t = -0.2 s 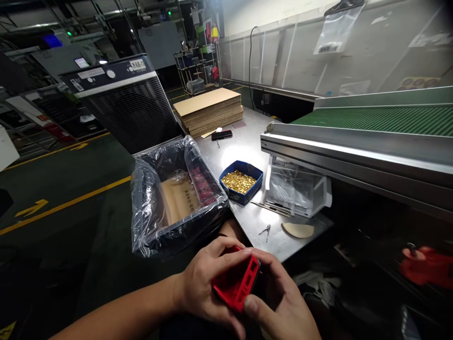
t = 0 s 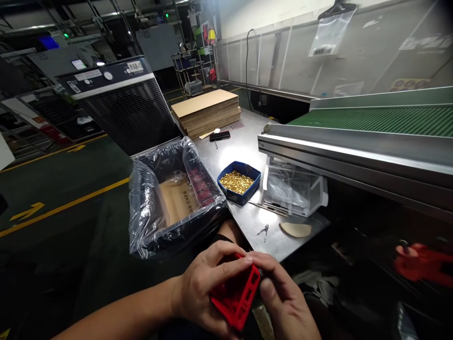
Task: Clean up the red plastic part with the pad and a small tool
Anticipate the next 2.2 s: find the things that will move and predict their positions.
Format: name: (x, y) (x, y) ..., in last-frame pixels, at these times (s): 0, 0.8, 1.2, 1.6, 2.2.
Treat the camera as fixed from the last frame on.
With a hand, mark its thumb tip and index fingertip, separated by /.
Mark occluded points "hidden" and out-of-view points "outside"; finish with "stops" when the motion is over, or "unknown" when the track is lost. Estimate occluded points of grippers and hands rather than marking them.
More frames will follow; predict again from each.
red and black plastic housing: (236, 292) (231, 272) (232, 274) (234, 273) (229, 270)
small metal clippers: (263, 230) (267, 229) (269, 240) (274, 239) (274, 243)
left hand: outside/(250, 257) (206, 252)/(247, 257) (209, 253)/(245, 254) (224, 275)/(253, 253) (218, 303)/(247, 250)
right hand: (260, 285)/(248, 262) (265, 229)/(269, 223) (266, 238)/(270, 233) (246, 293)/(242, 253) (270, 244)/(274, 240)

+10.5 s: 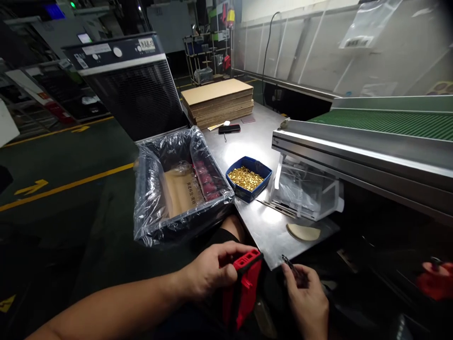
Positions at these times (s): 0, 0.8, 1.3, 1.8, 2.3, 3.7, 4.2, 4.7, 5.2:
red and black plastic housing: (241, 288) (227, 284) (229, 300) (211, 338) (203, 324) (208, 328) (219, 324) (219, 327) (225, 330)
small metal clippers: (290, 266) (282, 261) (276, 266) (272, 278) (274, 268) (259, 290) (226, 298) (227, 300) (241, 304)
left hand: (236, 276)/(258, 255) (213, 231)/(255, 264) (224, 272)/(246, 276) (200, 299)/(230, 302) (202, 282)/(218, 284) (212, 268)/(230, 296) (208, 259)/(237, 286) (214, 257)/(240, 290) (213, 257)/(244, 296)
right hand: (283, 265)/(291, 269) (275, 263)/(283, 267) (272, 266)/(278, 254) (268, 279)/(275, 266) (272, 267)/(268, 273) (258, 297)/(257, 290) (226, 311)/(227, 306) (228, 313)/(228, 307) (242, 323)/(238, 302)

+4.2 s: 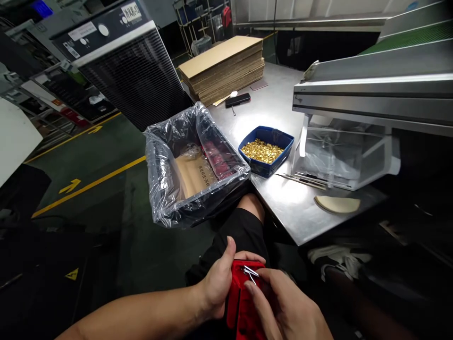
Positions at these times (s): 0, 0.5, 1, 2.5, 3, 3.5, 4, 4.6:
red and black plastic housing: (246, 297) (247, 301) (253, 304) (274, 292) (293, 296) (303, 299) (302, 283) (318, 313)
small metal clippers: (251, 274) (253, 276) (269, 281) hidden (324, 265) (342, 258) (351, 264) (379, 285)
left hand: (227, 236)/(262, 262) (234, 234)/(266, 266) (233, 234)/(271, 272) (242, 232)/(264, 253) (297, 309)/(298, 268) outside/(293, 277) (310, 331)/(287, 263) (298, 274)/(297, 272)
right hand: (253, 287)/(253, 282) (256, 289)/(254, 283) (273, 299)/(266, 279) unknown

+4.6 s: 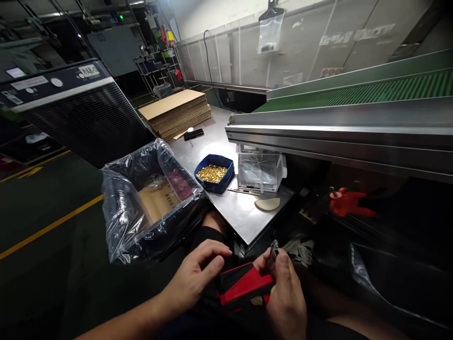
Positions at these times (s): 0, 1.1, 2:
red and black plastic housing: (245, 286) (236, 312) (186, 260)
small metal clippers: (274, 251) (244, 230) (242, 216)
left hand: (223, 258)/(231, 261) outside/(248, 271) (168, 263)/(196, 234)
right hand: (281, 254)/(261, 261) (240, 230)/(245, 231) (236, 218)/(247, 214)

